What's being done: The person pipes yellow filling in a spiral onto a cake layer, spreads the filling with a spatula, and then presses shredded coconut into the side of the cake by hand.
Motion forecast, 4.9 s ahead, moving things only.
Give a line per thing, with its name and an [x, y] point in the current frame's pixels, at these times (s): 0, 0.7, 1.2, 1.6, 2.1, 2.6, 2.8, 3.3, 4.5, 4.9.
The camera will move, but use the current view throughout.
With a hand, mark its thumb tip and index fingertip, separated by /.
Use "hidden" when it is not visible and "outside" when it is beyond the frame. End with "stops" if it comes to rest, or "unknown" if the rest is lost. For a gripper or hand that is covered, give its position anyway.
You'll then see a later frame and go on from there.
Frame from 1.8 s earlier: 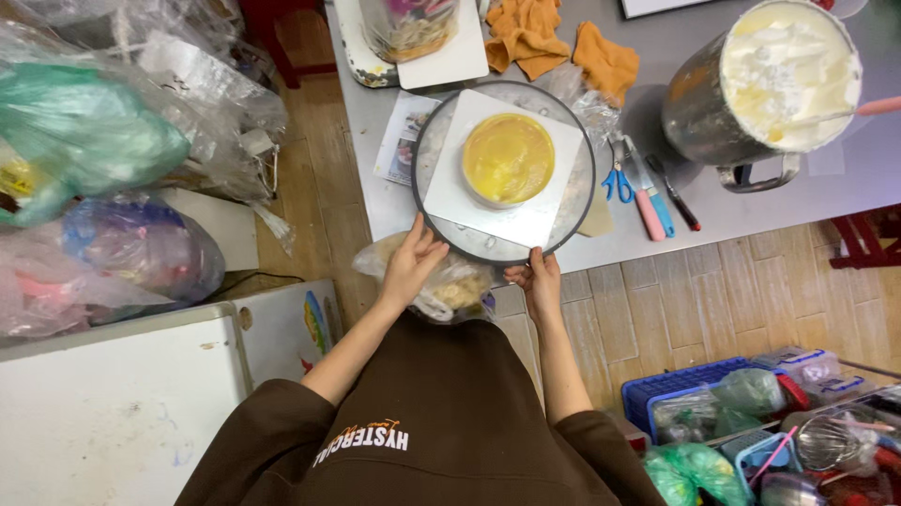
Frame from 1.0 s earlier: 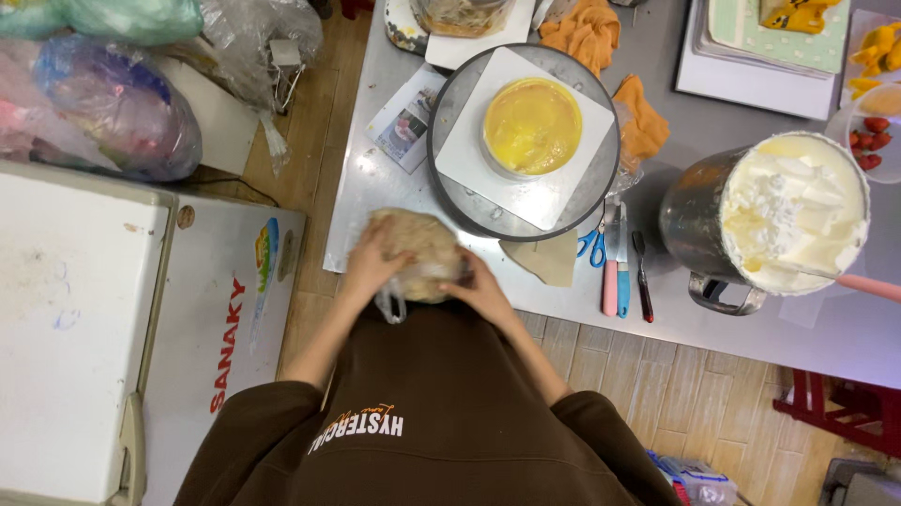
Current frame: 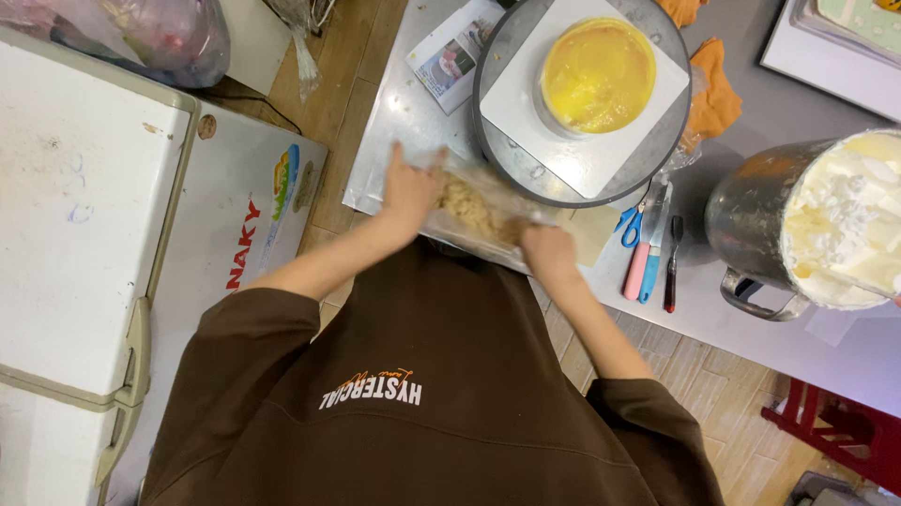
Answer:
left hand: [430, 188]/[441, 163] [480, 219]/[483, 208] [473, 206]/[476, 188] [481, 179]/[478, 167] [580, 93]/[580, 75] [558, 91]/[559, 68] [572, 119]/[575, 92] [576, 114]/[585, 104] [486, 171]/[479, 170] [464, 202]/[462, 190]
right hand: [523, 243]/[525, 234] [486, 238]/[495, 209] [486, 219]/[489, 199] [485, 227]/[492, 214] [498, 225]/[504, 208] [569, 154]/[587, 146] [581, 121]/[600, 124] [592, 130]/[611, 115] [545, 179]/[548, 169] [493, 224]/[496, 207]

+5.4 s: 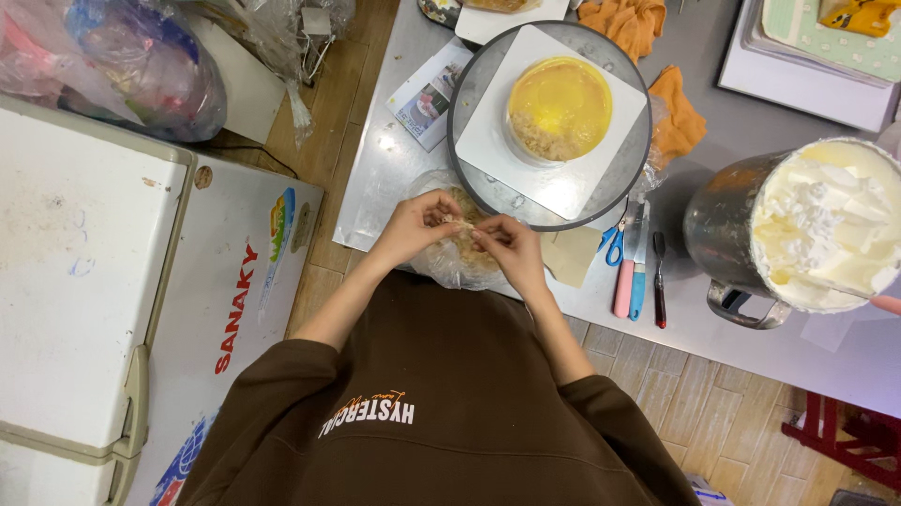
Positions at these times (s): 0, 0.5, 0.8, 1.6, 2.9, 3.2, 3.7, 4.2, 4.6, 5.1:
clear plastic bag of shredded coconut: [456, 243] [456, 243] [456, 243] [456, 243] [456, 243] [456, 243] [456, 243] [456, 243] [444, 228] [449, 227]
left hand: [461, 228]/[457, 216] [585, 155]/[587, 143] [577, 152]/[575, 142] [480, 225]/[480, 190] [486, 184]/[488, 174] [507, 131]/[509, 121] [555, 74]/[548, 64] [535, 76]/[529, 65] [433, 220]/[425, 217] [415, 240]/[430, 167]
right hand: [476, 235]/[477, 228] [596, 144]/[604, 135] [591, 140]/[595, 128] [464, 251]/[462, 245] [553, 147]/[559, 133] [557, 74]/[571, 57] [571, 73]/[575, 63] [581, 95]/[575, 81] [456, 246]/[444, 230] [485, 238]/[480, 230]

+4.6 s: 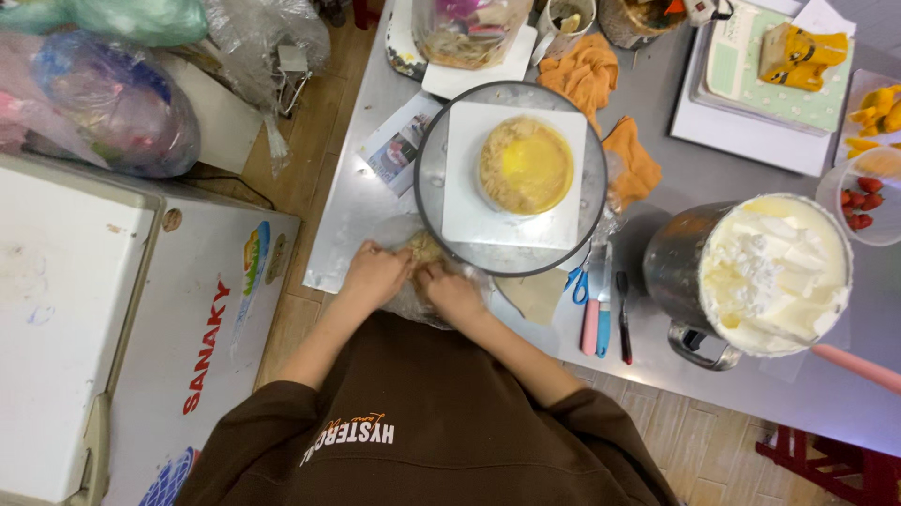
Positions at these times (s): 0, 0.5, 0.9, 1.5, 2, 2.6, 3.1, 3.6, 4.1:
left hand: [411, 264]/[403, 260] [394, 282]/[408, 212] [433, 262]/[427, 220] [439, 213]/[435, 192] [515, 122]/[513, 112] [523, 113]/[512, 101] [515, 115]/[507, 109] [508, 109]/[506, 100] [511, 125]/[507, 117]
right hand: [434, 287]/[422, 271] [465, 277]/[459, 268] [451, 290]/[450, 279] [485, 252]/[481, 242] [543, 130]/[548, 113] [538, 119]/[548, 109] [536, 115]/[550, 108] [542, 128]/[540, 118] [554, 132]/[558, 122]

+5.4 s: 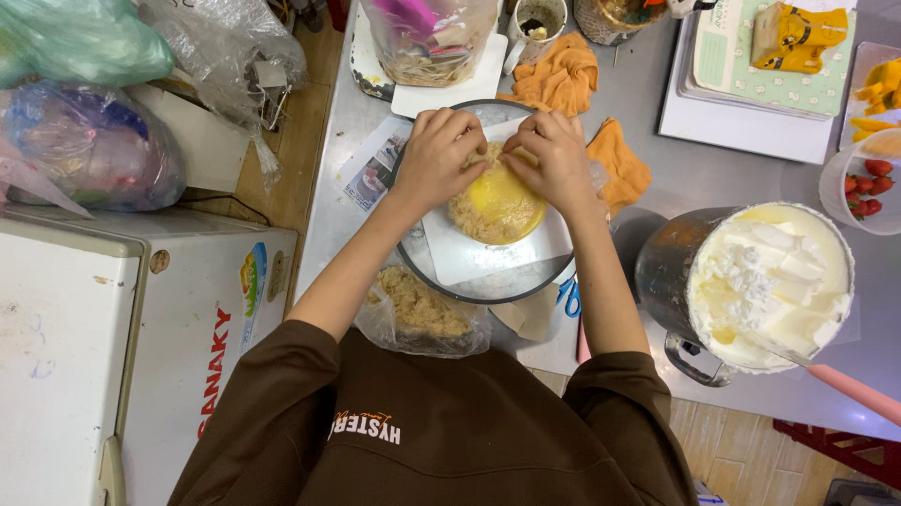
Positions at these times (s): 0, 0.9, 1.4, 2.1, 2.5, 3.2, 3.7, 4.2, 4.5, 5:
left hand: [486, 170]/[476, 155] [390, 303]/[388, 299] [393, 318]/[389, 311] [396, 323]/[392, 314] [421, 292]/[423, 277] [501, 242]/[491, 229] [511, 246]/[498, 220] [508, 236]/[504, 227] [508, 232]/[509, 223] [504, 252]/[506, 225]
right hand: [505, 161]/[513, 150] [426, 319]/[416, 301] [419, 330]/[420, 308] [419, 320]/[417, 309] [482, 274]/[485, 258] [530, 224]/[540, 207] [524, 222]/[536, 213] [530, 227]/[542, 207] [529, 237]/[541, 219] [526, 238]/[532, 218]

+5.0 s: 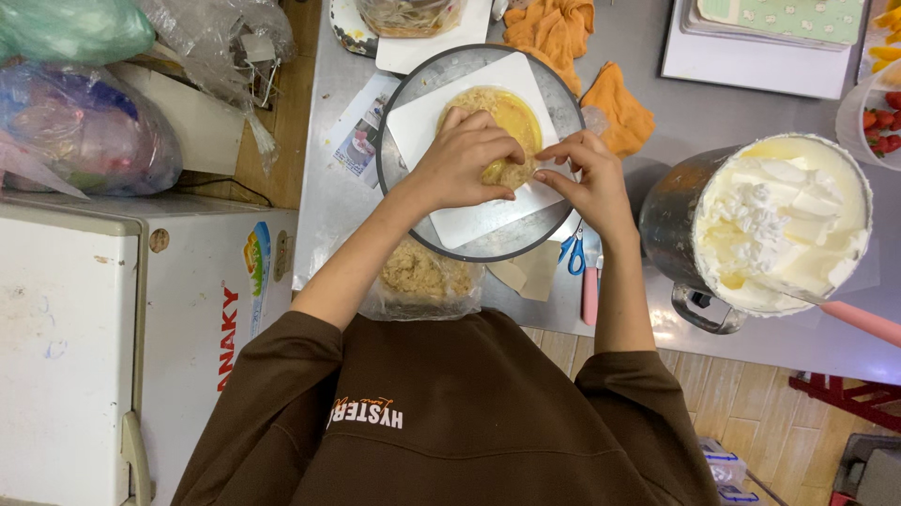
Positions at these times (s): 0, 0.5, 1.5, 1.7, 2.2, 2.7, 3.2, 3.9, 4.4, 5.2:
left hand: [513, 194]/[514, 164] [506, 187]/[500, 170] [496, 177]/[518, 173] [493, 174]/[510, 173] [400, 189]/[415, 185] [408, 244]/[410, 216] [410, 238]/[411, 210] [400, 228]/[402, 206] [428, 214]/[424, 207] [485, 189]/[496, 183]
right hand: [536, 179]/[541, 157] [519, 172]/[538, 164] [550, 173]/[538, 166] [547, 180]/[530, 174] [509, 236]/[498, 223] [440, 269]/[440, 263] [437, 276]/[432, 271] [432, 284]/[423, 277] [504, 201]/[518, 190] [512, 193]/[517, 187]

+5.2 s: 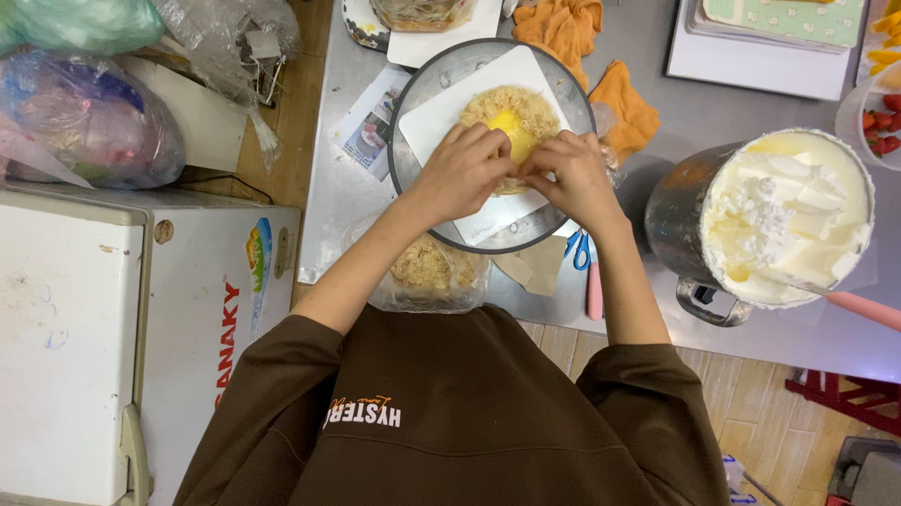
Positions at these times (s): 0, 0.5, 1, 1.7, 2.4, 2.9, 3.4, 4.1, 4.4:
left hand: [495, 179]/[507, 173] [500, 190]/[499, 184] [468, 184]/[458, 177] [418, 243]/[415, 224] [416, 224]/[414, 204] [415, 227]/[413, 201] [415, 234]/[416, 212] [464, 233]/[459, 220] [522, 191]/[519, 174]
right hand: [521, 185]/[526, 178] [546, 189]/[527, 187] [492, 241]/[483, 229] [422, 273]/[415, 266] [514, 193]/[529, 182] [502, 204]/[512, 195] [437, 273]/[431, 265] [489, 225]/[494, 215] [603, 179]/[615, 175]

